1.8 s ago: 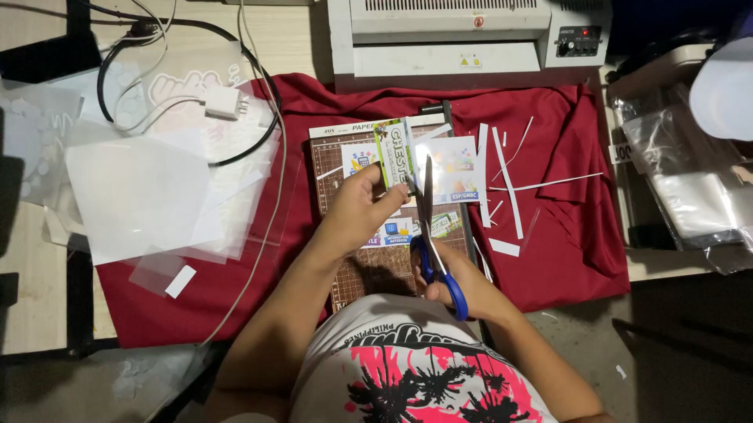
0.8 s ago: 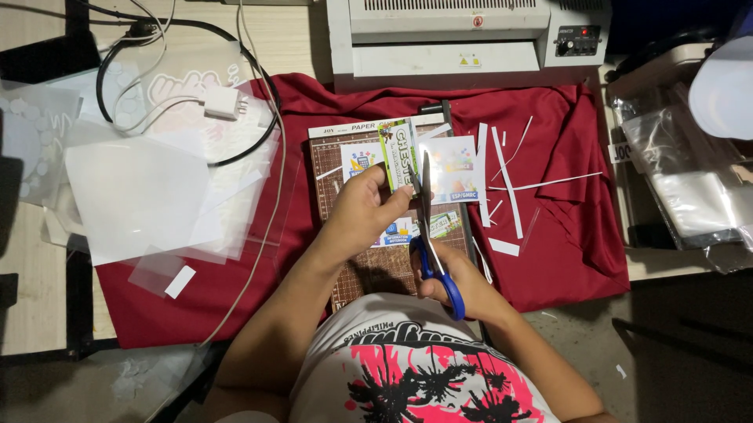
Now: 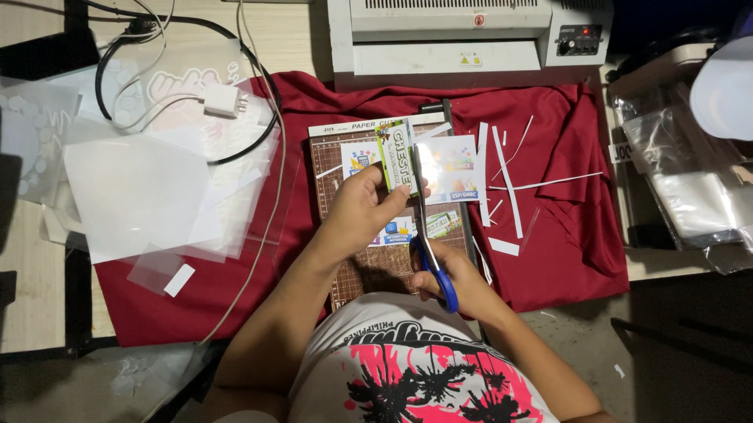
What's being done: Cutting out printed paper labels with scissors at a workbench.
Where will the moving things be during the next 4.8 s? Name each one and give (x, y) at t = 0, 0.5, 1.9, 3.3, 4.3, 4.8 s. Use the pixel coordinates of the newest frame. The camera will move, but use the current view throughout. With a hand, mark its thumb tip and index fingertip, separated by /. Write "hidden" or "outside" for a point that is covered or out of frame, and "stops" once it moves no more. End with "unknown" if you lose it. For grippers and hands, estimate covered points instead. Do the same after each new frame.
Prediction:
blue-handled scissors: (425, 240) (424, 240) (425, 236) (467, 196) (502, 168) (520, 169)
small green Chester name label: (398, 156) (398, 156) (407, 182) (442, 231) stops
large white sheet of school subject labels: (426, 170) (426, 170) (426, 170) (426, 170) (414, 167) (432, 140)
purple EPP/TLE label: (374, 240) (374, 240) hidden (370, 234) (330, 214) (324, 207)
blue Information Notebook label: (398, 230) (398, 230) (398, 230) (396, 229) (339, 180) (329, 171)
left hand: (407, 189)/(417, 180) (410, 187)/(410, 177) (407, 181)/(402, 193) (380, 245)/(377, 213) (319, 199)/(320, 196) (311, 193)/(312, 190)
right hand: (413, 278)/(416, 270) (411, 278)/(418, 273) (406, 256)/(413, 258) (459, 222)/(480, 215) (476, 183)/(487, 185) (495, 180)/(499, 179)

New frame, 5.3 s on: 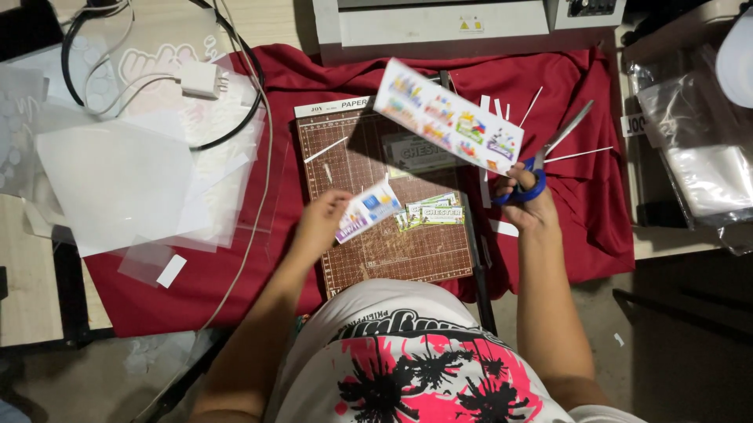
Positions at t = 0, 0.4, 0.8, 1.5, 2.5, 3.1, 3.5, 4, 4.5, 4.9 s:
blue-handled scissors: (542, 153) (578, 175) (592, 189) (581, 176) (472, 128) (478, 220) (427, 239) stops
large white sheet of school subject labels: (448, 116) (564, 88) (587, 100) (554, 93) (409, 134) (406, 142) stops
purple EPP/TLE label: (349, 221) (364, 215) (364, 215) (364, 215) (375, 214) (360, 198) (372, 187) (385, 192) (389, 196) (390, 197)
blue Information Notebook label: (380, 201) (397, 215) (397, 215) (397, 215) (403, 214) (395, 182) (418, 158) (431, 167) (437, 172) (436, 173)
large green Chester name label: (420, 154) (420, 154) (436, 136) (428, 103) hidden hidden hidden hidden hidden hidden
left hand: (347, 206)/(353, 204) (396, 178)/(389, 152) (402, 165)/(393, 120) (391, 107)/(390, 94) (374, 217)/(373, 190) (361, 182)/(363, 174) (374, 164)/(372, 153) (391, 170)/(389, 157) (396, 175)/(393, 164) (395, 176)/(393, 164)
right hand: (511, 172)/(520, 165) (567, 182)/(565, 169) (577, 197)/(575, 186) (563, 188)/(566, 181) (481, 152)/(485, 141) (462, 246)/(469, 233) (433, 291)/(429, 270) (440, 292)/(424, 266) (445, 297)/(427, 270) (441, 298)/(427, 270)

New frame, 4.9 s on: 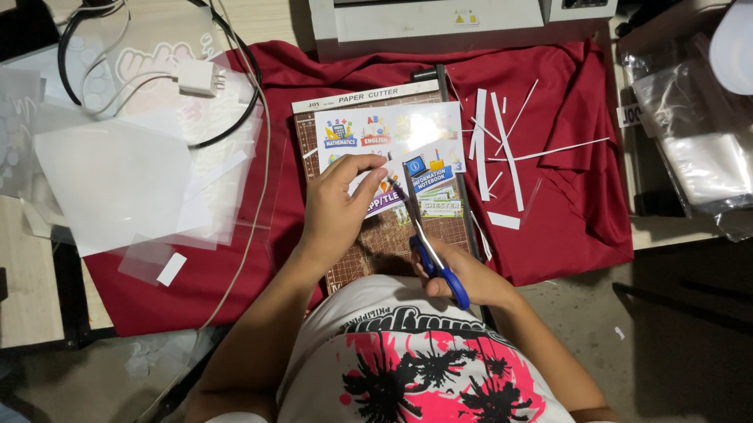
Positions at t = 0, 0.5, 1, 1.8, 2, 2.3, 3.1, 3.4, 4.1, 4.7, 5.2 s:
blue-handled scissors: (421, 239) (420, 235) (419, 234) (430, 240) (462, 235) (476, 199) (476, 152) (437, 216) stops
purple EPP/TLE label: (380, 195) (378, 194) (377, 197) (352, 199) (355, 215) (364, 215) stops
blue Information Notebook label: (427, 172) (422, 170) (415, 167) (379, 164) (375, 183) (381, 187) (406, 175) (396, 147) (401, 158) (398, 150) (404, 157)
left hand: (384, 173)/(382, 162) (383, 174)/(380, 162) (378, 175)/(372, 157) (359, 192)/(373, 164) (359, 203)/(370, 180) (373, 195)/(377, 188) (411, 194)/(410, 182) (396, 161)/(400, 144) (406, 173)/(410, 163) (408, 163)/(414, 151) (414, 171)/(422, 162)
right hand: (433, 294)/(420, 268) (418, 287)/(416, 263) (415, 279)/(420, 267) (431, 283)/(446, 270) (455, 268)/(468, 262) (453, 232)/(460, 228) (437, 194)/(447, 179) (439, 277)/(415, 227) (441, 295)/(402, 240) (447, 296)/(409, 235) (445, 293)/(408, 234)

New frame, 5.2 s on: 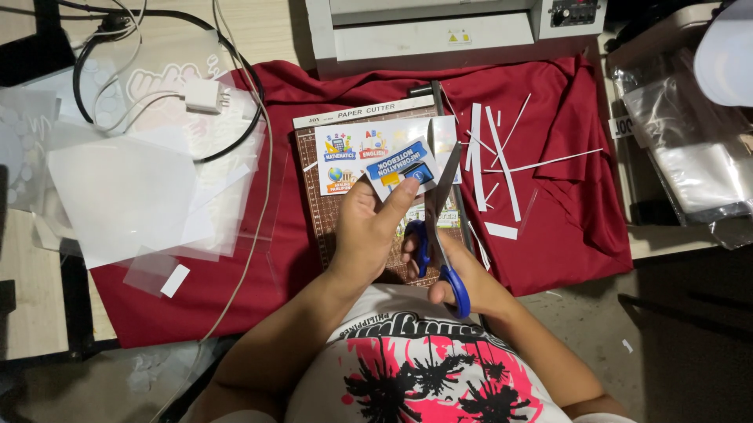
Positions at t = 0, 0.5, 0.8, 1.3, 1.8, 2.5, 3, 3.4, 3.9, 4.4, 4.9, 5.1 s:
blue-handled scissors: (431, 229) (452, 202) (485, 172) (501, 158) (423, 232) (423, 234) (424, 233) (426, 230) (431, 228) (439, 228) stops
blue Information Notebook label: (401, 172) (395, 171) (429, 190) (431, 208) (381, 171) (388, 179) (388, 178) (387, 175) (389, 175) (393, 173) stops
left hand: (410, 183)/(418, 175) (374, 181)/(406, 191) (419, 209)/(436, 203) (427, 228)/(430, 214) (387, 185)/(395, 168) (399, 192)/(409, 196) (401, 191)/(412, 192) (396, 191)/(400, 169) (398, 190)/(406, 170) (400, 190)/(410, 175) (399, 188)/(409, 173) (406, 193)/(417, 178)
right hand: (442, 300)/(406, 245) (427, 262)/(419, 222) (441, 206)/(441, 197) (461, 204)/(467, 188) (442, 310)/(399, 249) (437, 308)/(397, 259) (432, 306)/(400, 261) (436, 307)/(407, 256) (437, 302)/(416, 257) (443, 299)/(432, 254) (434, 299)/(433, 254) (453, 303)/(424, 258)

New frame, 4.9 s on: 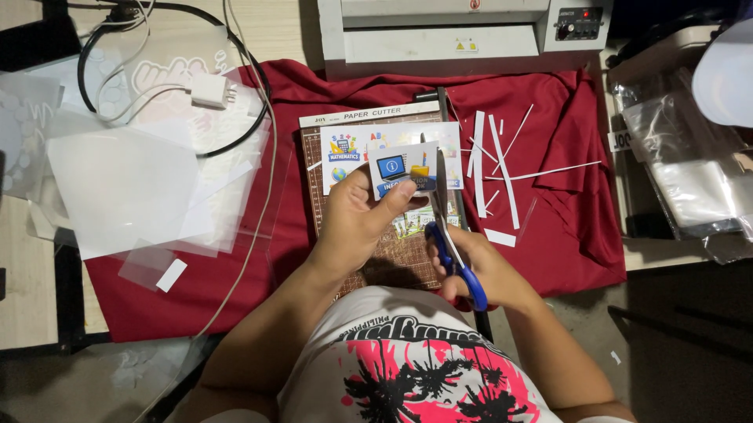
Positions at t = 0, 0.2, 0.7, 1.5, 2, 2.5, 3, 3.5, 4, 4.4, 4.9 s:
blue Information Notebook label: (404, 173) (406, 175) (406, 177) (411, 186) (416, 188) (417, 188) (421, 178) (420, 182) (421, 178) (423, 168) (426, 173)
left hand: (408, 187)/(418, 173) (414, 192)/(425, 179) (413, 193)/(420, 175) (419, 203)/(429, 193) (421, 204)/(432, 189) (422, 205)/(431, 200) (416, 197)/(420, 190) (413, 195)/(413, 192) (418, 197)/(420, 185) (407, 184)/(416, 176) (417, 192)/(421, 178)
right hand: (436, 299)/(435, 256) (456, 303)/(425, 259) (453, 296)/(417, 262) (463, 311)/(418, 258) (458, 309)/(419, 258) (444, 305)/(411, 262) (428, 295)/(407, 259) (438, 299)/(408, 252) (426, 283)/(414, 256) (457, 298)/(428, 259) (457, 320)/(421, 261)

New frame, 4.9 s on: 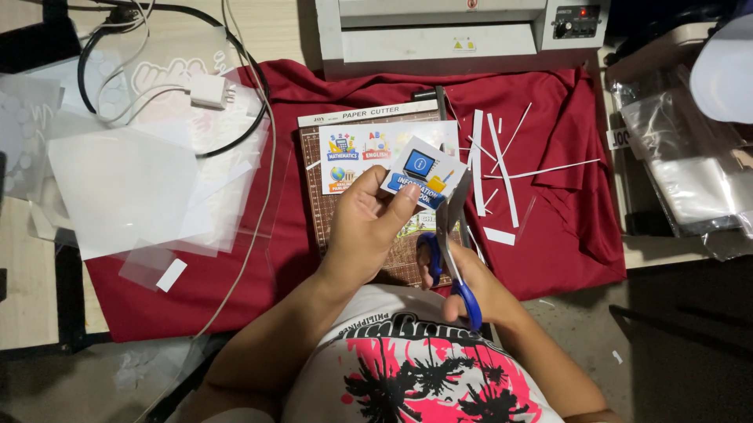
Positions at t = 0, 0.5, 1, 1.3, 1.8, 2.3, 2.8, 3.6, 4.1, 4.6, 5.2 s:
left hand: (415, 191)/(419, 177) (405, 188)/(411, 175) (403, 190)/(411, 180) (402, 191)/(410, 187) (406, 195)/(410, 191) (403, 198)/(408, 191) (409, 198)/(414, 196) (410, 200)/(415, 197) (409, 192)/(411, 185) (412, 185)/(416, 173) (412, 180)/(411, 180)
right hand: (455, 319)/(419, 261) (465, 308)/(408, 268) (480, 292)/(406, 264) (463, 314)/(400, 269) (443, 313)/(401, 248) (447, 318)/(404, 265) (448, 319)/(402, 266) (446, 315)/(403, 266) (450, 313)/(423, 266) (449, 307)/(436, 262) (447, 301)/(444, 259)

